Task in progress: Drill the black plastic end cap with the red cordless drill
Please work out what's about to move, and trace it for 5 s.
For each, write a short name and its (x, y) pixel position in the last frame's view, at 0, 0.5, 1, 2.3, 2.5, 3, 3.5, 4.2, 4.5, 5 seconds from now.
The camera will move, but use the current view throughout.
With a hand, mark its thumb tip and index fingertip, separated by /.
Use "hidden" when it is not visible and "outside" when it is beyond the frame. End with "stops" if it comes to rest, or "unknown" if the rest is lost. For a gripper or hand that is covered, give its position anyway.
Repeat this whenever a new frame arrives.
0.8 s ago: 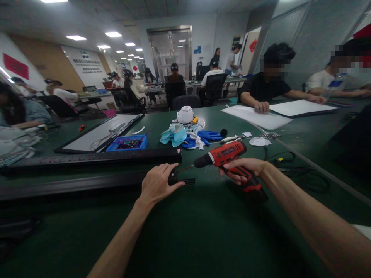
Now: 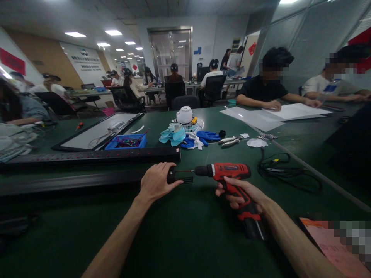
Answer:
long black bar with plastic end cap: (90, 182) (86, 182) (84, 182) (85, 182) (85, 182) (80, 182) (81, 182) (85, 182) (86, 182) (90, 181)
right hand: (223, 178)/(221, 187) (222, 175)/(224, 185) (222, 175)/(225, 184) (223, 175)/(226, 184) (223, 174)/(225, 184) (222, 175)/(226, 184) (222, 175)/(226, 184) (223, 175)/(223, 183) (225, 175)/(225, 183) (227, 173)/(225, 181)

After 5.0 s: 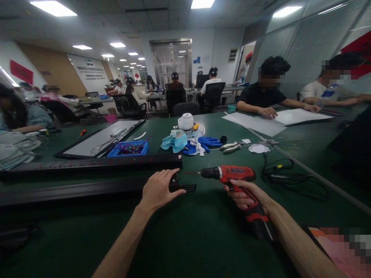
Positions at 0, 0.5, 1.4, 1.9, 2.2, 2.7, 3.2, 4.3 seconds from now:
long black bar with plastic end cap: (92, 191) (106, 189) (100, 190) (103, 191) (105, 190) (106, 191) (107, 191) (115, 191)
left hand: (185, 191)/(179, 169) (184, 190)/(178, 172) (183, 190)/(179, 173) (183, 190)/(179, 168) (184, 190)/(180, 171) (183, 188)/(179, 173) (183, 188)/(179, 173) (182, 183)/(184, 182)
right hand: (230, 180)/(228, 189) (232, 180)/(222, 182) (232, 177)/(221, 177) (232, 181)/(221, 183) (232, 180)/(225, 184) (229, 183)/(224, 187) (229, 184)/(223, 187) (236, 179)/(230, 180)

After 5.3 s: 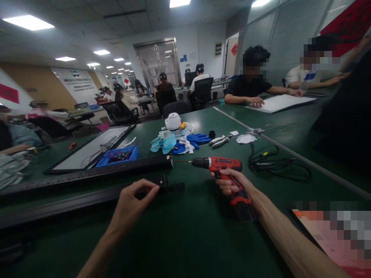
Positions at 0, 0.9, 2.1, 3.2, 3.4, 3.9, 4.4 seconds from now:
red cordless drill: (227, 174) (222, 182) (220, 184) (221, 200) (225, 204) (234, 188) (225, 183)
small screw: (159, 187) (159, 198) (160, 197) (156, 195) (159, 197) hidden hidden
left hand: (158, 189)/(157, 189) (156, 199)/(157, 197) (157, 199)/(158, 197) (155, 199)/(155, 194) (157, 201)/(157, 195) (167, 196)/(162, 167) (171, 190)/(166, 177)
right hand: (220, 172)/(214, 174) (218, 184)/(210, 192) (215, 188)/(207, 196) (212, 197)/(207, 208) (217, 202)/(213, 212) (225, 185)/(221, 190) (218, 181)/(215, 187)

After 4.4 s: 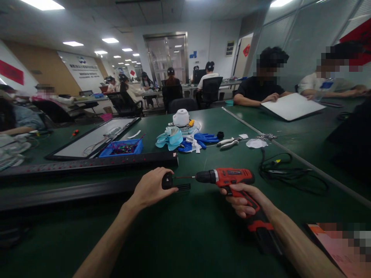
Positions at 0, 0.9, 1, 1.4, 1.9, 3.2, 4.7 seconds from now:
red cordless drill: (238, 189) (235, 187) (236, 187) (236, 186) (235, 187) (232, 182) (229, 181)
long black bar with plastic end cap: (89, 192) (95, 191) (95, 190) (98, 191) (101, 191) (94, 190) (79, 191)
right hand: (231, 186)/(226, 192) (228, 185)/(223, 191) (227, 184)/(222, 191) (228, 185)/(223, 190) (227, 185)/(222, 190) (222, 180)/(222, 188) (221, 180)/(224, 188)

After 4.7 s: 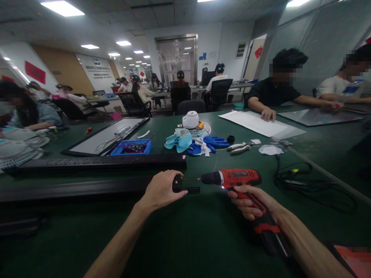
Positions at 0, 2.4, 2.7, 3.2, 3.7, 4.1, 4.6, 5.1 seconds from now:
long black bar with plastic end cap: (94, 189) (68, 192) (70, 192) (83, 191) (68, 193) (80, 190) (86, 191) (134, 188)

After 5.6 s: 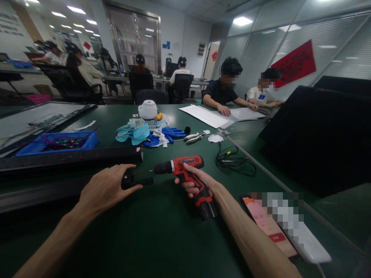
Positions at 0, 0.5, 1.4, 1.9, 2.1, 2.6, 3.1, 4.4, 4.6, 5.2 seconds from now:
long black bar with plastic end cap: (63, 192) (45, 195) outside outside outside outside outside outside outside outside
left hand: (140, 184)/(135, 167) (141, 184)/(135, 166) (141, 184)/(135, 165) (141, 184)/(135, 165) (141, 184)/(135, 165) (141, 184)/(135, 165) (142, 186)/(133, 166) (140, 190)/(130, 172) (135, 193)/(127, 168) (125, 193)/(112, 174)
right hand: (184, 163)/(175, 182) (183, 163)/(175, 181) (183, 163)/(177, 179) (183, 163)/(175, 180) (183, 162)/(175, 181) (182, 164)/(176, 181) (181, 171)/(176, 179) (181, 172)/(181, 181) (183, 171)/(179, 181) (180, 173)/(182, 181)

